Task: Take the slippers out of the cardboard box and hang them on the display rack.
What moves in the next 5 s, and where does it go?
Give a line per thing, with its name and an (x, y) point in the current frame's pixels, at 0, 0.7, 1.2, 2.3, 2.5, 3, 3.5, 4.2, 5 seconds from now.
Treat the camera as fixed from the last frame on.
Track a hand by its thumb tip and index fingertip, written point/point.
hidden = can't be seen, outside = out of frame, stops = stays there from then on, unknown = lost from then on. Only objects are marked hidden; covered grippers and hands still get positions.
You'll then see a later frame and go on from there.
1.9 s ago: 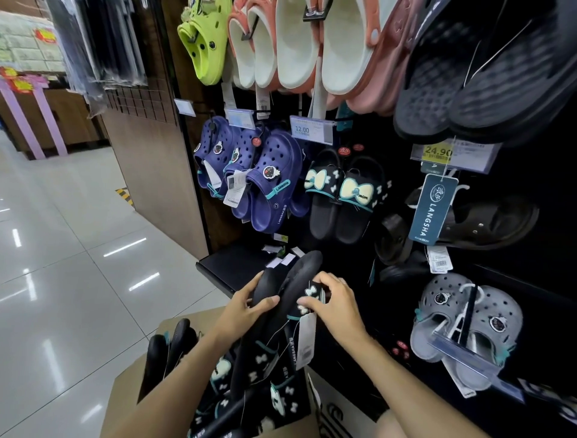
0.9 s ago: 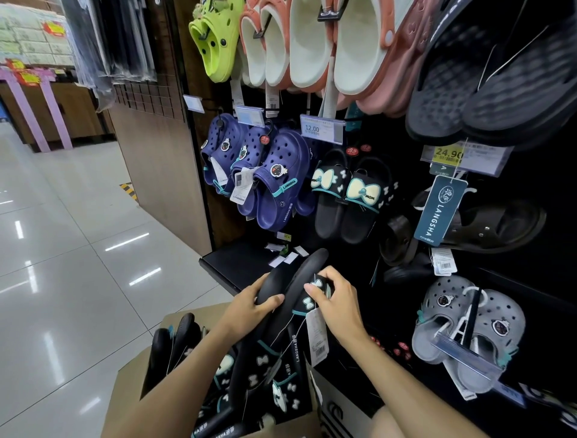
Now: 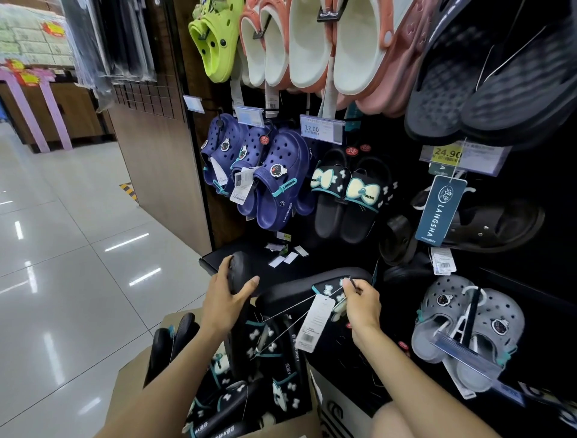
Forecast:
pair of black slippers with bows: (279, 303) (281, 310) (284, 317) (287, 309) (287, 301) (291, 317) (281, 303) (298, 284) (306, 298)
left hand: (260, 276)/(235, 257) (263, 277)/(236, 254) (266, 277)/(237, 253) (282, 288)/(258, 252) (259, 268)/(236, 241) (246, 267)/(241, 248) (233, 254)/(215, 243) (259, 268)/(249, 259) (269, 293)/(254, 286)
right hand: (341, 280)/(338, 288) (328, 315)/(320, 290) (327, 314)/(336, 307) (324, 320)/(330, 318) (333, 311)/(335, 308) (336, 308)/(330, 305) (326, 307)/(317, 301) (342, 288)/(344, 284) (345, 287)/(340, 278)

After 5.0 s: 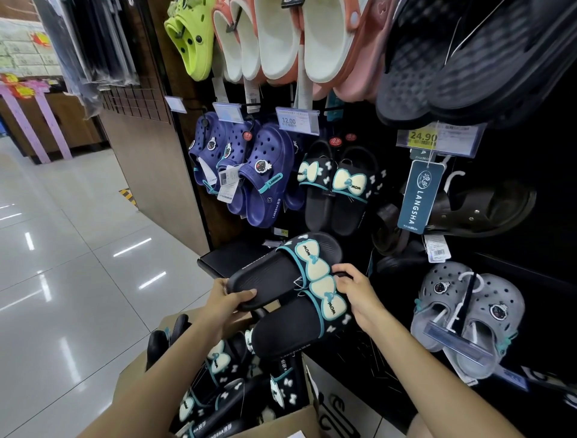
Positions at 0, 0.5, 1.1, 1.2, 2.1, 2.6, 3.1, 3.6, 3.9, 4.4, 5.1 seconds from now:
pair of black slippers with bows: (293, 294) (291, 301) (292, 329) (293, 331) (289, 343) (288, 346) (295, 322) (314, 304) (311, 305) (307, 304) (300, 302)
left hand: (255, 291)/(240, 285) (254, 297)/(239, 292) (260, 291)/(270, 262) (272, 287)/(280, 266) (296, 326)/(296, 302) (296, 324)/(289, 310) (306, 307)/(293, 295) (319, 294)/(309, 285) (319, 295)/(308, 286) (313, 296)/(302, 287) (306, 291)/(295, 282)
right hand: (334, 281)/(327, 272) (324, 283)/(318, 276) (312, 295)/(305, 296) (311, 297)/(304, 298) (292, 305)/(303, 288) (293, 308)/(291, 299) (358, 323)/(354, 320) (391, 366)/(391, 363) (376, 368)/(384, 357) (370, 369)/(385, 355) (366, 355)/(381, 350)

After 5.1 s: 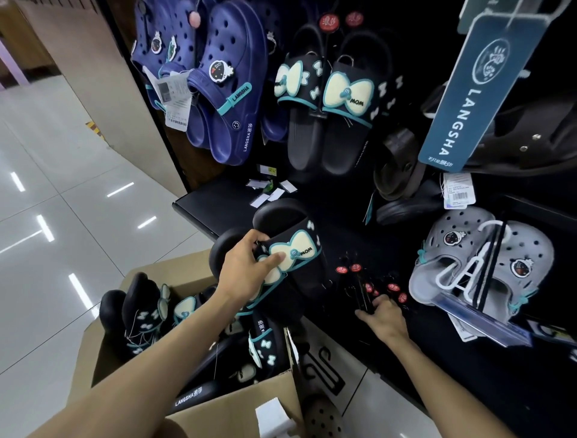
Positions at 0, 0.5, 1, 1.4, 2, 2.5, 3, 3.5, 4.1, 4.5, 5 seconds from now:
pair of black slippers with bows: (275, 264) (256, 269) (225, 278) (217, 278) (215, 277) (212, 275) (209, 282) (210, 291) (222, 301) (217, 309) (237, 307)
black hanger with red label: (362, 291) (333, 245) (272, 266) (247, 258) (231, 267) (232, 268) (225, 272) (220, 275) (226, 284) (217, 293) (226, 287)
left hand: (282, 250)/(269, 238) (254, 245)/(238, 240) (209, 244)/(202, 243) (197, 244)/(195, 250) (208, 251)/(199, 245) (203, 229)/(199, 234) (200, 228)/(198, 241) (211, 234)/(191, 263) (225, 246)/(210, 267) (215, 257)/(207, 273) (217, 248)/(202, 270)
right hand: (357, 312)/(374, 305) (332, 284)/(352, 270) (276, 313)/(299, 297) (257, 302)/(279, 284) (249, 282)/(265, 286) (259, 275)/(262, 292) (250, 278)/(255, 298) (243, 279)/(243, 300) (264, 282)/(248, 236) (258, 300)/(242, 241) (271, 282)/(277, 225)

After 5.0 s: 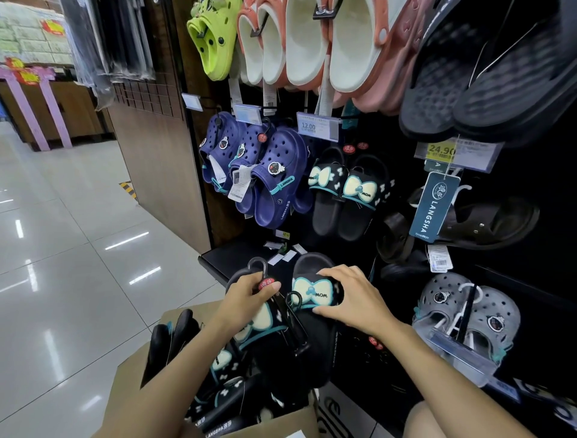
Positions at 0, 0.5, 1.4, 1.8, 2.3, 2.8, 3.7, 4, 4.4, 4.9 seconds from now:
pair of black slippers with bows: (288, 327) (288, 331) (279, 329) (279, 330) (293, 340) (307, 330) (304, 327) (317, 312) (338, 283) (329, 233)
black hanger with red label: (282, 312) (287, 317) (273, 300) (273, 299) (297, 311) (308, 310) (308, 300) (322, 287) (343, 252) (338, 202)
left hand: (278, 283)/(266, 298) (289, 297)/(278, 310) (277, 268)/(273, 286) (280, 269)/(275, 287) (308, 290)/(301, 296) (303, 298)/(299, 269) (306, 275)/(312, 279) (321, 266)/(323, 266) (341, 230)/(337, 230) (324, 199)/(324, 188)
right hand: (313, 310)/(317, 271) (313, 310)/(314, 270) (310, 329)/(299, 282) (303, 310)/(300, 277) (296, 278)/(297, 276) (307, 273)/(314, 275) (314, 277)/(319, 272) (326, 270)/(336, 275) (345, 227)/(351, 233) (343, 181)/(347, 187)

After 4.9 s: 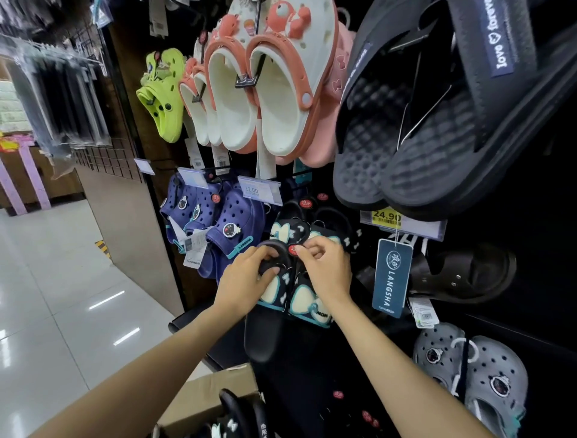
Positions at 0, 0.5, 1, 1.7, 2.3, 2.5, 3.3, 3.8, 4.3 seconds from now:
pair of black slippers with bows: (290, 303) (298, 267) (308, 258) (306, 252) (305, 255) (304, 256) (305, 250) stops
black hanger with red label: (293, 269) (298, 230) (306, 224) (300, 220) stops
pair of black slippers with bows: (245, 417) (245, 417) (245, 417) (245, 417) (245, 417) (245, 417) (245, 417) outside outside
left hand: (278, 267)/(277, 254) (283, 238)/(282, 228) (294, 238)/(293, 222) (288, 234)/(288, 217) (285, 244)/(283, 223) (279, 256)/(276, 237) (203, 433)/(210, 408) outside/(227, 406) (238, 421)/(225, 420)
right hand: (295, 246)/(301, 251) (301, 208)/(307, 213) (308, 204)/(314, 208) (302, 200)/(306, 201) (305, 224)/(307, 210) (303, 246)/(298, 235) (257, 431)/(256, 424) (268, 428)/(267, 424) outside

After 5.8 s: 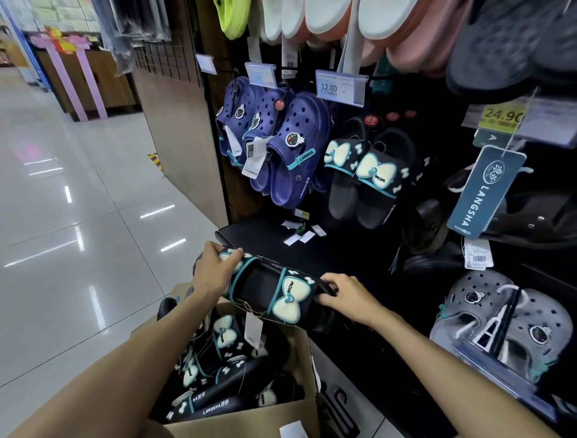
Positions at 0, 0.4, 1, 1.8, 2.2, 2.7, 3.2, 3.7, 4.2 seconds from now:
pair of black slippers with bows: (266, 289) (269, 289) (271, 286) (275, 276) (281, 264) (281, 263) (287, 258) (284, 259) (289, 255)
left hand: (240, 247)/(225, 252) (240, 245)/(226, 252) (236, 242)/(223, 248) (215, 231)/(202, 248) (253, 247)/(231, 255) (271, 260)/(245, 255) (272, 273)/(269, 271) (275, 276)/(266, 265) (282, 266)/(271, 255)
right hand: (317, 298)/(319, 293) (316, 297)/(321, 293) (318, 293)/(326, 294) (334, 300)/(341, 300) (324, 286)/(330, 294) (307, 287)/(318, 289) (301, 285)/(313, 277) (299, 292)/(311, 287) (290, 298)/(295, 290)

